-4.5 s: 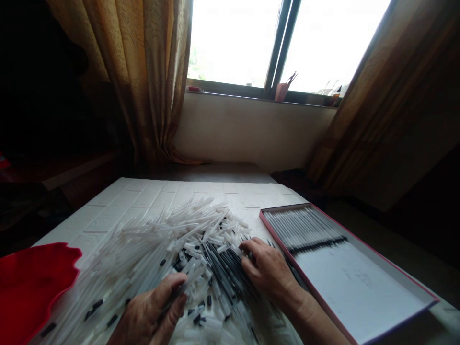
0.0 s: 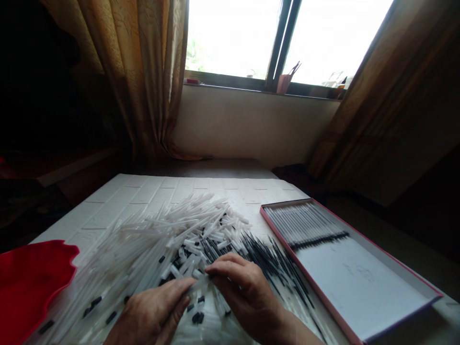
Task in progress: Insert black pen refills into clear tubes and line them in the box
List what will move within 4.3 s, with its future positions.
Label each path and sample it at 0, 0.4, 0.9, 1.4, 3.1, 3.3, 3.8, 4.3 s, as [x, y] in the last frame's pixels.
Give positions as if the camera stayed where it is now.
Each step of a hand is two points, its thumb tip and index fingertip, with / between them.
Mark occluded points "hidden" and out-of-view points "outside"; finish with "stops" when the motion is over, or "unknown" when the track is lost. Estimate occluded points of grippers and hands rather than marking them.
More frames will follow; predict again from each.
clear pen tube with black refill: [185, 291] [186, 293] [196, 298] [191, 293] [193, 296] [195, 300] [191, 295] [194, 296]
right hand: [215, 276]/[202, 274] [214, 277]/[205, 279] [214, 276]/[228, 305] [218, 282]/[209, 276] [214, 283]/[214, 294] [215, 282]/[233, 305] [216, 288]/[211, 284] [215, 279]/[216, 292]

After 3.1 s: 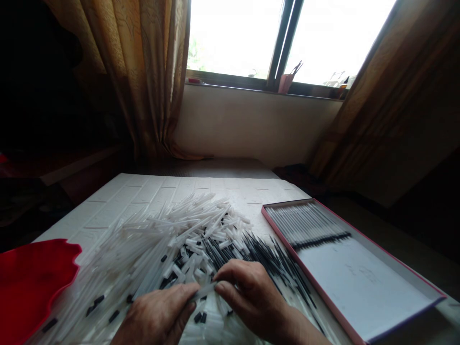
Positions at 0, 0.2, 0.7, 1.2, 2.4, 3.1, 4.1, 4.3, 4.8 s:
clear pen tube with black refill: [195, 295] [198, 299] [193, 294] [196, 295] [198, 286] [210, 268] [215, 278] [239, 254] [238, 254]
small black pen end plug: [214, 281] [215, 280] [215, 279] hidden hidden [241, 250] [251, 257] [266, 232] [266, 233]
right hand: [216, 282]/[216, 293] [217, 281]/[235, 305] [219, 287]/[213, 284] [217, 278]/[218, 291] [228, 266]/[227, 280] [241, 245]/[235, 245] [221, 270]/[219, 272] [243, 241]/[237, 250] [242, 241]/[239, 249]

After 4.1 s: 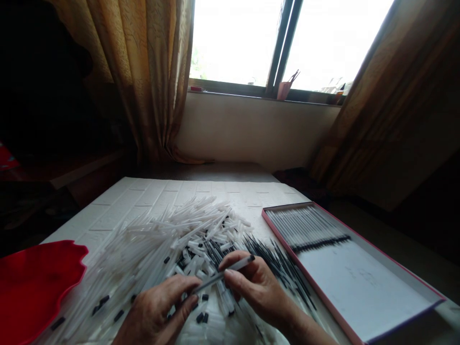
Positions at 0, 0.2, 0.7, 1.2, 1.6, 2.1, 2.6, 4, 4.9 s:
clear pen tube with black refill: [217, 278] [240, 255] [239, 255] [239, 256] [239, 255] [241, 256] [233, 263] [216, 294] [214, 298]
small black pen end plug: [252, 258] [266, 234] [265, 235] [265, 235] [265, 235] [270, 238] [266, 242] hidden hidden
clear pen cap: hidden hidden hidden hidden hidden [194, 277] [198, 284] [194, 297] [194, 302]
left hand: [198, 298]/[204, 283] [197, 300]/[196, 280] outside [214, 329]/[222, 327] outside [193, 289]/[193, 273] [201, 294]/[204, 278] [192, 301]/[207, 295] [197, 307]/[208, 303]
right hand: [223, 269]/[221, 273] [244, 242]/[238, 251] [243, 242]/[240, 250] [241, 242]/[239, 251] [241, 242]/[239, 250] [246, 243]/[240, 249] [243, 249]/[236, 254] [223, 300]/[217, 303] [221, 303]/[218, 308]

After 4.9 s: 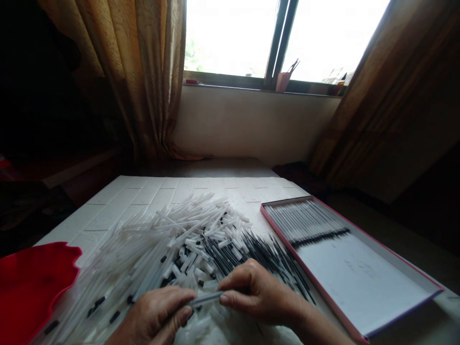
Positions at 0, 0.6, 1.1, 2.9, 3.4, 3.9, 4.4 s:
clear pen cap: [191, 303] [182, 299] [184, 301] hidden hidden hidden hidden
left hand: [193, 308]/[205, 303] [191, 302]/[190, 312] unknown
right hand: [219, 303]/[216, 307] [220, 301]/[217, 302] [219, 301]/[217, 306] [256, 252]/[253, 254] [291, 221]/[293, 217] [284, 223]/[286, 218] [284, 222]/[285, 217]

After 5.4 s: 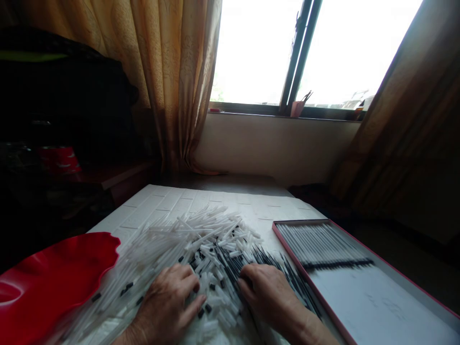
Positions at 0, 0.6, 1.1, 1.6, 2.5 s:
clear pen tube: hidden [187, 270] [189, 274] [216, 275] [201, 275]
black pen refill: hidden [270, 277] [273, 276] [276, 274] [200, 278]
left hand: [203, 294]/[198, 297] [191, 250]/[181, 235] [186, 254]/[180, 241] [202, 270]/[192, 279] [202, 278]/[209, 277]
right hand: [243, 280]/[243, 288] [253, 272]/[244, 264] unknown

